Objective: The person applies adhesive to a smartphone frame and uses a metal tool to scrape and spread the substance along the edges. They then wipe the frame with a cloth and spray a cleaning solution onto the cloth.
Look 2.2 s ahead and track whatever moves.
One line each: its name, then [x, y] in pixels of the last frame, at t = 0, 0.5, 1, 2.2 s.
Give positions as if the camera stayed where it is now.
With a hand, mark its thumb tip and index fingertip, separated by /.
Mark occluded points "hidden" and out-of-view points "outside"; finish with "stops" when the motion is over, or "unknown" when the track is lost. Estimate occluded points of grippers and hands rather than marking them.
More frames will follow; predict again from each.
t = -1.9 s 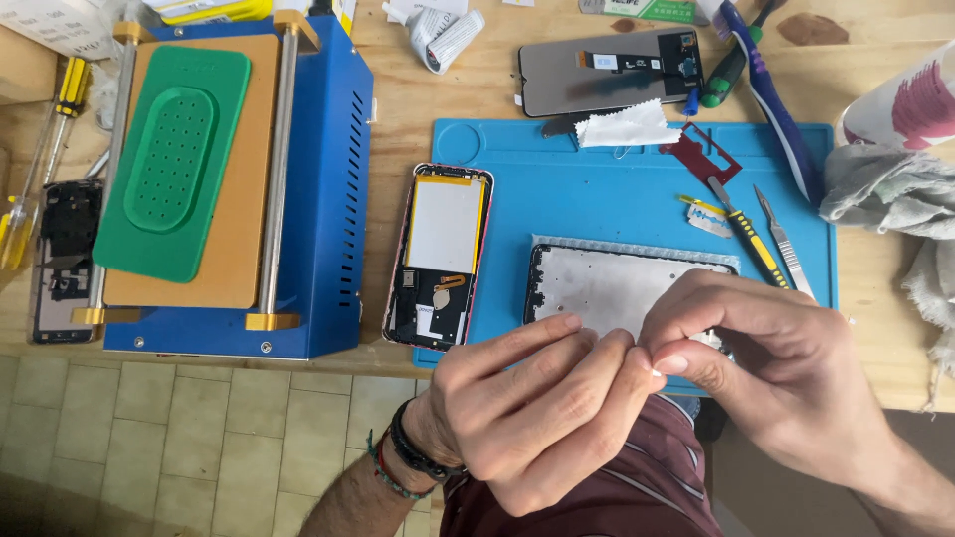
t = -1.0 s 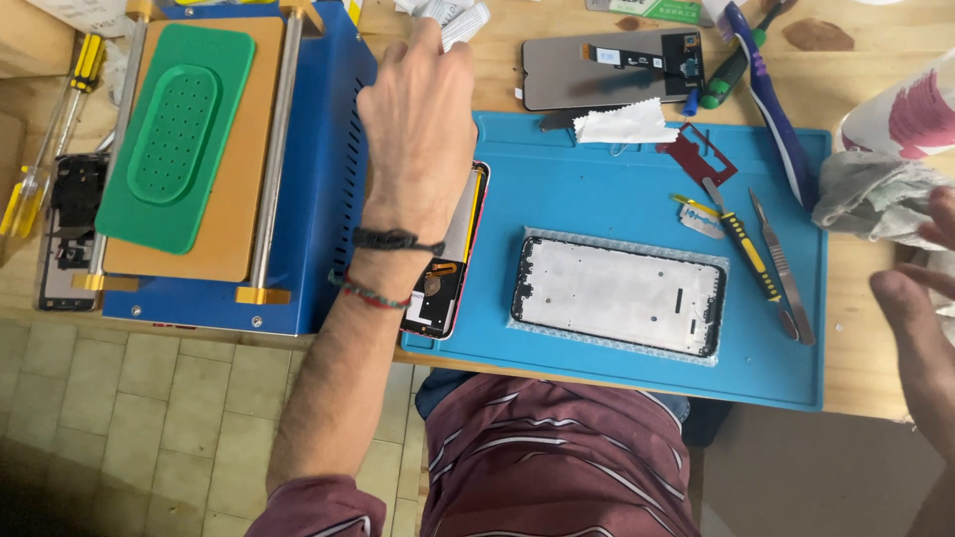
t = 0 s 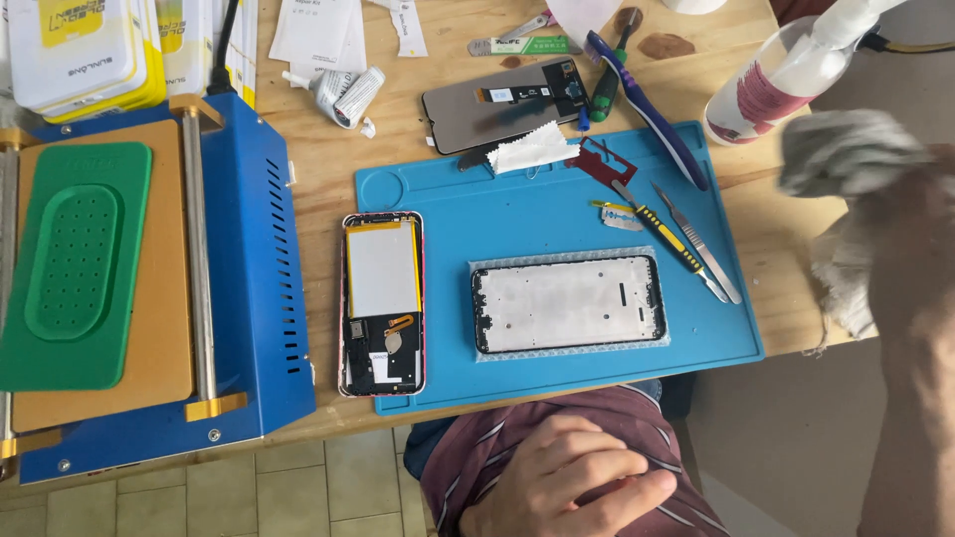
grey cleaning rag: [770, 333] [791, 478] [672, 499] [879, 385]
left hand: [634, 481]/[664, 476] [822, 493]/[847, 461] outside [842, 366]/[831, 328]

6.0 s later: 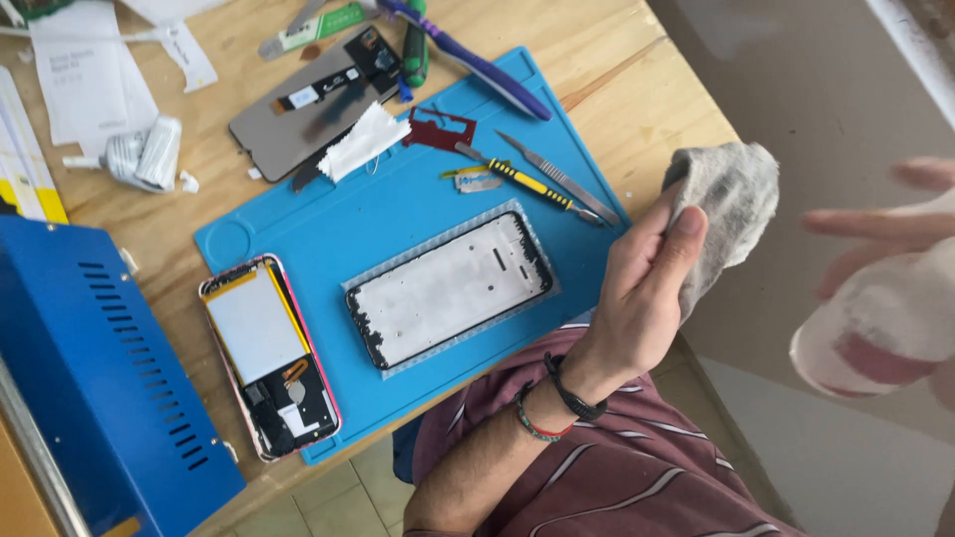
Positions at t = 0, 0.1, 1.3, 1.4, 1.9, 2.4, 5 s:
grey cleaning rag: [724, 209] [742, 191] [751, 198] [750, 198] [746, 202] [746, 202] [628, 407]
clear spray bottle with pink label: [880, 328] [875, 309] [829, 327] [829, 327] [806, 331] [815, 328] outside
left hand: [695, 208]/[731, 171] [704, 187]/[740, 162] [716, 185]/[755, 174] [716, 187]/[755, 172] [711, 191]/[738, 149] [714, 191]/[740, 154] [631, 439]/[658, 353]
right hand: [903, 169]/[815, 222] [917, 299]/[811, 242] [850, 297]/[755, 274] [862, 296]/[749, 289] [861, 297]/[746, 294] [858, 295]/[751, 286] unknown

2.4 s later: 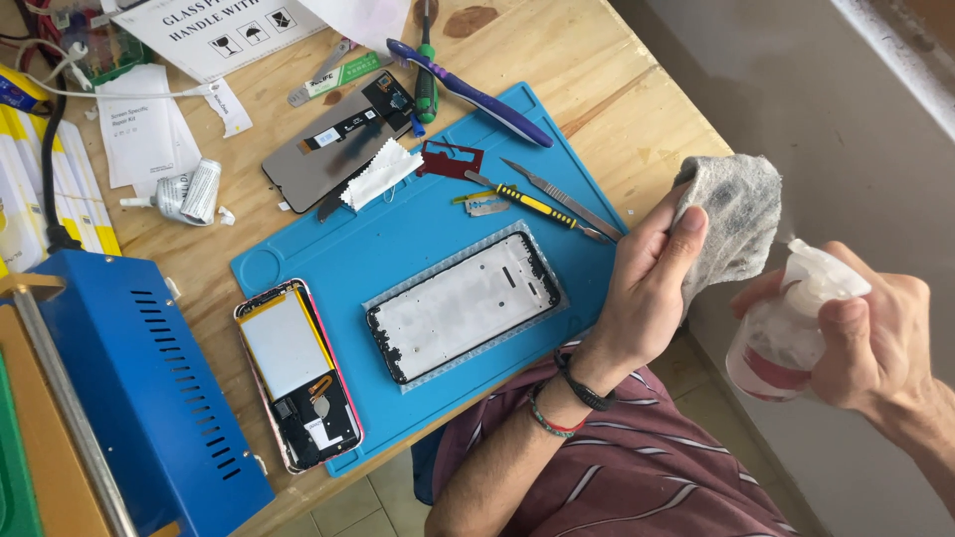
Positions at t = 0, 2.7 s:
grey cleaning rag: [731, 218] [620, 412]
clear spray bottle with pink label: [786, 331] [445, 57]
left hand: [698, 208]/[724, 173] [620, 439]/[647, 360]

